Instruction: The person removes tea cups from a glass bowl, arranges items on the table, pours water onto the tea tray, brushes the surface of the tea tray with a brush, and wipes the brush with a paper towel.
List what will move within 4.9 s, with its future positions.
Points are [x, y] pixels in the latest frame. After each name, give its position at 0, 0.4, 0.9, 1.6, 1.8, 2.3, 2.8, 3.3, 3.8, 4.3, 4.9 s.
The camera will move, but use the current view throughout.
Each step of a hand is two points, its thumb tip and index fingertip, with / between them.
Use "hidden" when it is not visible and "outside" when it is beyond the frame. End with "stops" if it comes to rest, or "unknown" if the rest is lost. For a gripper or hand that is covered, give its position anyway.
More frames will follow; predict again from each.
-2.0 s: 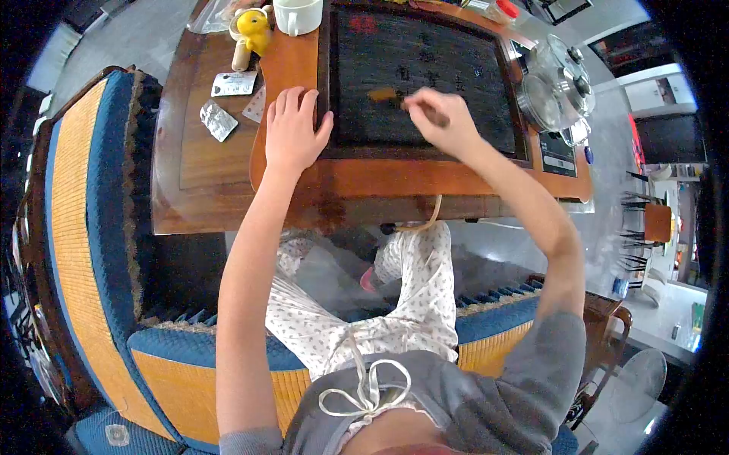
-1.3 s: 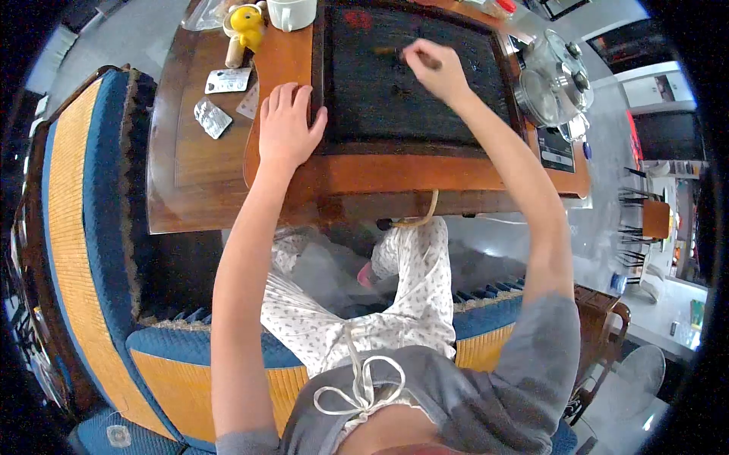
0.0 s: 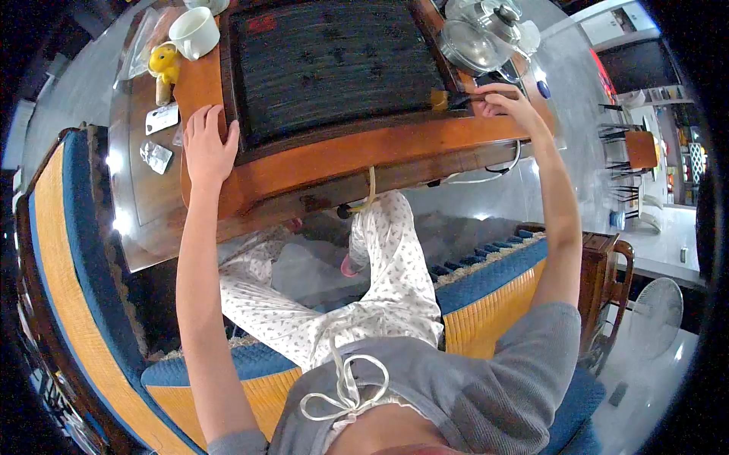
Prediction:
flat brush with dark handle and golden bristles: [465, 99] [440, 72] [310, 86] [405, 62] [320, 73] [483, 87] [416, 63] [470, 88] [435, 3] outside outside
right hand: [487, 96]/[477, 93] [467, 66]/[454, 67] [328, 66]/[320, 74] [431, 49]/[417, 49] [336, 53]/[326, 58] [501, 77]/[492, 79] [438, 52]/[427, 55] [495, 70]/[482, 72] outside outside outside

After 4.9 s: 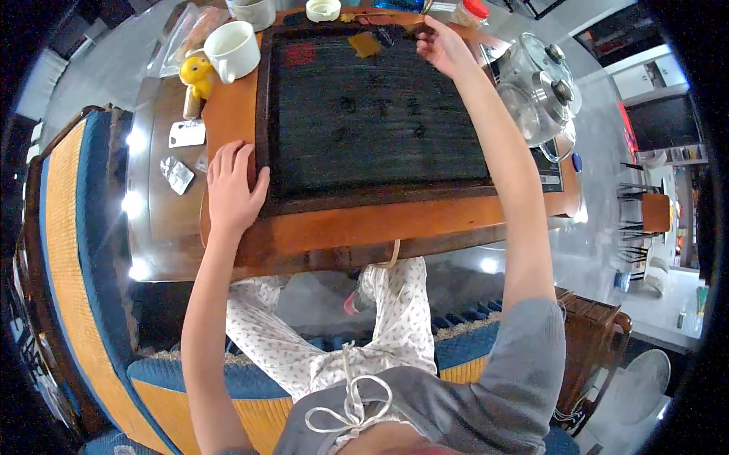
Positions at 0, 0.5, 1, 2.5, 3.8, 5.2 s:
flat brush with dark handle and golden bristles: [394, 34] [390, 69] [423, 66] [504, 418] [549, 392] [549, 412]
right hand: [425, 17]/[420, 26] [435, 23]/[410, 32] [519, 11]/[484, 9] [638, 420]/[617, 418] [655, 400]/[635, 401] unknown

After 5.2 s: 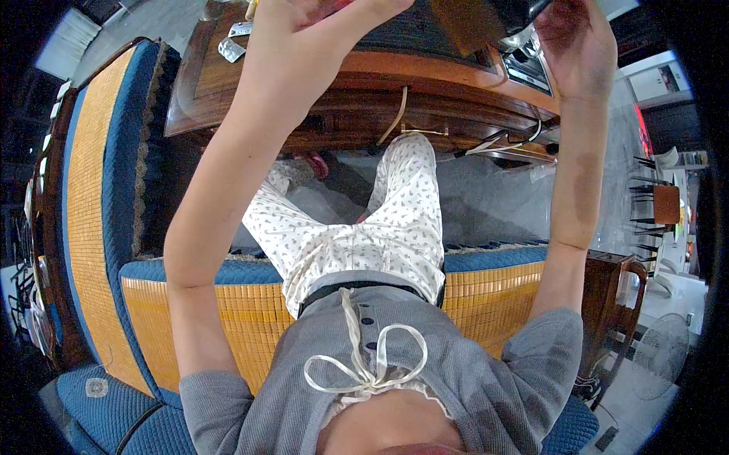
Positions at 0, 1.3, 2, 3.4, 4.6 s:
flat brush with dark handle and golden bristles: [510, 11] [577, 34] [572, 46] [462, 27] outside
left hand: outside [491, 155]/[507, 171] [471, 112]/[485, 118] [316, 78]/[321, 82] outside
right hand: outside [625, 22]/[613, 18] [621, 21]/[606, 17] [507, 12]/[494, 12] outside

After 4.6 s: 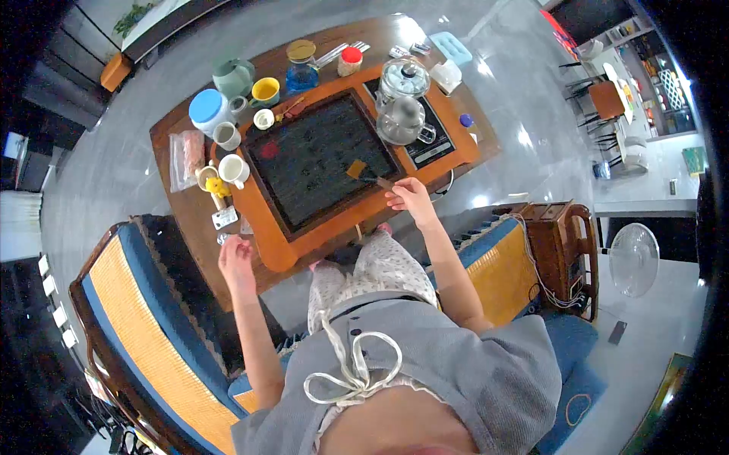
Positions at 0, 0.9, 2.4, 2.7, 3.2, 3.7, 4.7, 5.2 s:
flat brush with dark handle and golden bristles: [372, 177] [492, 93] [538, 64] [549, 71] [560, 73] [555, 78] [504, 98] [503, 124]
white paper towel: [447, 74] [447, 74] [479, 107] [476, 103] [483, 110] [461, 126] [425, 129] [424, 141]
left hand: [234, 239]/[238, 237] [376, 157]/[374, 158] [523, 79]/[524, 70] [525, 81]/[533, 70] [544, 95]/[541, 70] [516, 106]/[495, 70] [478, 96]/[472, 91] [465, 95]/[483, 91]
right hand: [395, 185]/[394, 184] [483, 97]/[484, 97] [522, 73]/[509, 64] [526, 84]/[520, 67] [535, 84]/[523, 68] [532, 88]/[515, 77] [519, 116]/[511, 106] [518, 129]/[514, 121]

